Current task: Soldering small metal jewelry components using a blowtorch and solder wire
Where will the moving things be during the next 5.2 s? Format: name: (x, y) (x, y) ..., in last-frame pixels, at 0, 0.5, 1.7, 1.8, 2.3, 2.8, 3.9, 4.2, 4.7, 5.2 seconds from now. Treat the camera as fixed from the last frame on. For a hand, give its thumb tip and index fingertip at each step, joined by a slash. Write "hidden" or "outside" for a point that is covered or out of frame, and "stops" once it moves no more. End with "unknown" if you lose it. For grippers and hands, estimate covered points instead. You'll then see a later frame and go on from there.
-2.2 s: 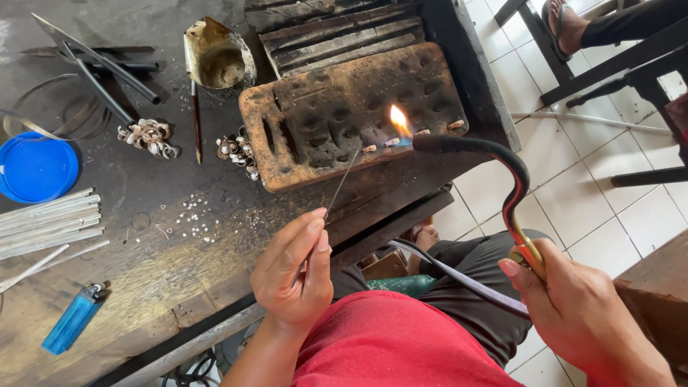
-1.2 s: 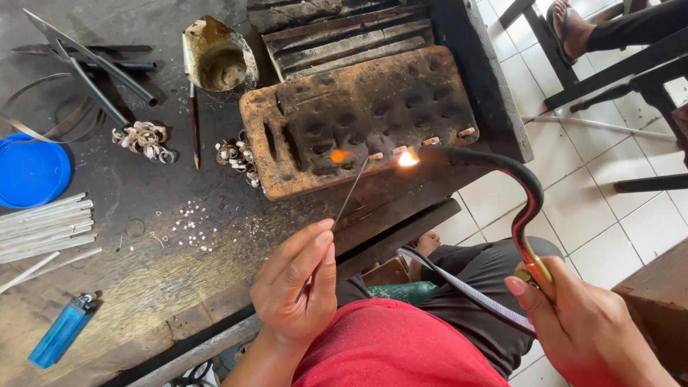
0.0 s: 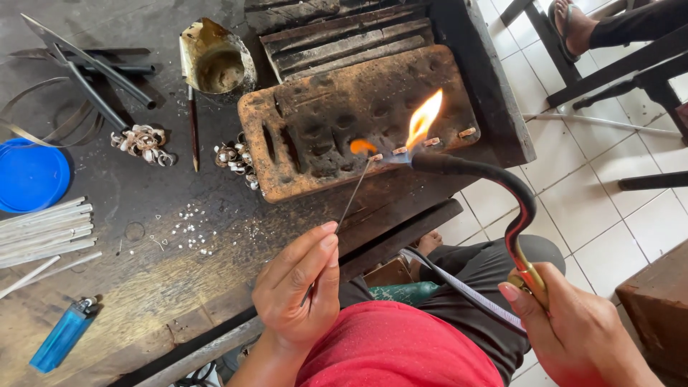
gas blowtorch with curved neck: (527, 202) (567, 200) (539, 203) (526, 207) (539, 202) (546, 203) (567, 198) (529, 205) (529, 205) (538, 208)
right hand: (513, 293)/(542, 307) (527, 291)/(532, 280) (513, 288)/(520, 288) (508, 290)/(515, 288) (512, 289)/(517, 285) (514, 289)/(518, 283) (510, 290)/(516, 292) (505, 291)/(510, 294) stops

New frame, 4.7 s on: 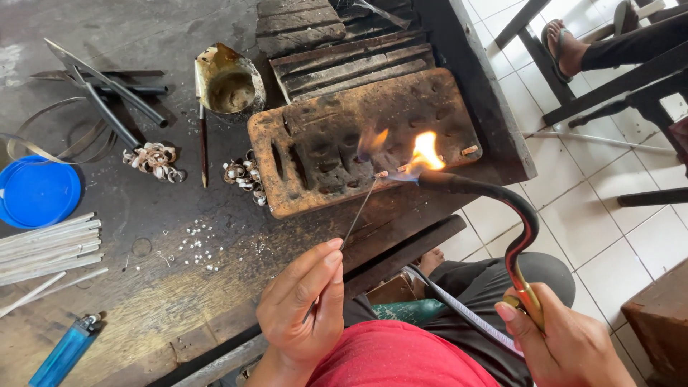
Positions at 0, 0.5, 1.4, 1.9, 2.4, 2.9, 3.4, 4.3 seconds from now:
gas blowtorch with curved neck: (530, 221) (538, 225) (538, 218) (543, 213) (543, 214) (543, 215) (540, 218) (547, 220)
right hand: (508, 309)/(514, 310) (507, 312)/(511, 314) (508, 309)/(516, 317) (508, 305)/(513, 313) (508, 307)/(512, 313) (508, 308)/(514, 315) (508, 309)/(519, 316) (510, 312)/(521, 322)

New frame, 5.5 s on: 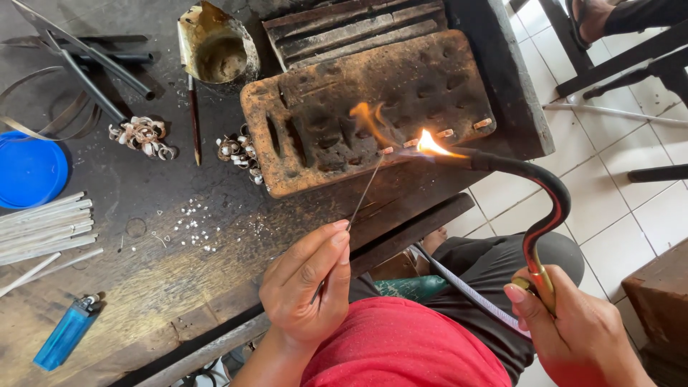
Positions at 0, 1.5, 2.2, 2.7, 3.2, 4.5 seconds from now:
gas blowtorch with curved neck: (561, 199) (583, 196) (553, 197) (591, 190) (567, 196) (575, 195)
right hand: (517, 291)/(526, 302) (538, 294)/(557, 302) (524, 290)/(550, 305) (537, 287)/(544, 288) (528, 290)/(543, 299) (529, 290)/(534, 292)

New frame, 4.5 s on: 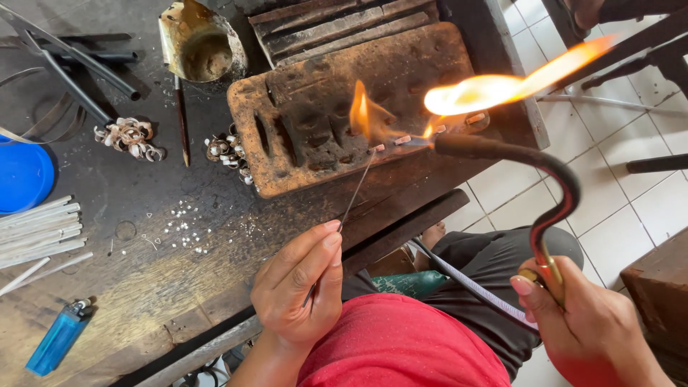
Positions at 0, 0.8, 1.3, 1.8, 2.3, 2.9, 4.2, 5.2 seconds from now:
gas blowtorch with curved neck: (571, 189) (582, 186) (578, 186) (542, 194) (564, 188) (540, 195) (557, 189) (540, 193)
right hand: (525, 285)/(530, 287) (531, 283)/(532, 283) (529, 284)/(532, 283) (516, 286)/(543, 303) (524, 284)/(533, 285) (512, 286)/(545, 301) (522, 284)/(531, 281) (512, 284)/(540, 299)

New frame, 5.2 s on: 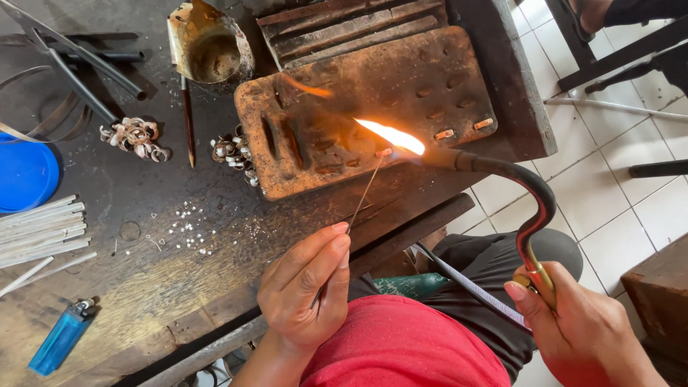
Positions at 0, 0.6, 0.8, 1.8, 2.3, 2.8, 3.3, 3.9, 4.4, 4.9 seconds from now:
gas blowtorch with curved neck: (546, 199) (548, 201) (549, 201) (575, 129) (534, 146) (552, 145) (574, 133) (549, 141) (553, 136) (557, 134)
thin metal soldering pick: (365, 191) (365, 195) (366, 193) (363, 206) (365, 212) (365, 214) (368, 207) (368, 203) (357, 202) (337, 213)
small silver ring: (384, 153) (384, 153) (384, 153) (384, 153) (384, 153) (384, 153) (384, 153) (381, 152) (373, 149) (363, 150)
left hand: (344, 251)/(347, 241) (344, 253)/(348, 243) (344, 252)/(347, 241) (342, 255)/(344, 248) (342, 261)/(346, 254) (343, 261)/(348, 254) (346, 260)/(350, 253) (348, 257)/(352, 248) (335, 258)/(337, 251) (310, 268)/(317, 264)
right hand: (516, 289)/(544, 305) (517, 291)/(550, 307) (517, 291)/(551, 307) (523, 245)/(513, 248) (506, 250)/(509, 259) (506, 250)/(512, 258) (506, 246)/(514, 256) (500, 252)/(506, 258) stops

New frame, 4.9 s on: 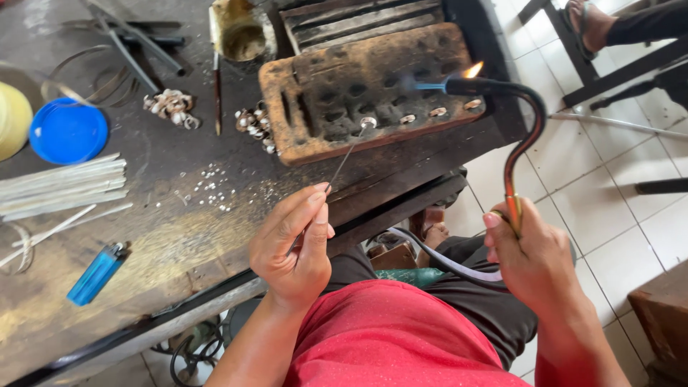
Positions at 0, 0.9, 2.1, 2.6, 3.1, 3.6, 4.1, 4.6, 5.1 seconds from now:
gas blowtorch with curved neck: (540, 114) (552, 106) (570, 133) (563, 137) (548, 147) (555, 147) stops
thin metal soldering pick: (344, 161) (157, 151) (383, 143) stops
small silver ring: (369, 123) (196, 111) stops
left hand: (319, 208)/(325, 202) (146, 174)/(145, 159) (360, 193)/(363, 185) stops
right hand: (492, 219)/(495, 225) (492, 216)/(492, 227) (550, 239)/(566, 252) (543, 242)/(579, 253) (538, 247)/(565, 262) (541, 247)/(560, 263) stops

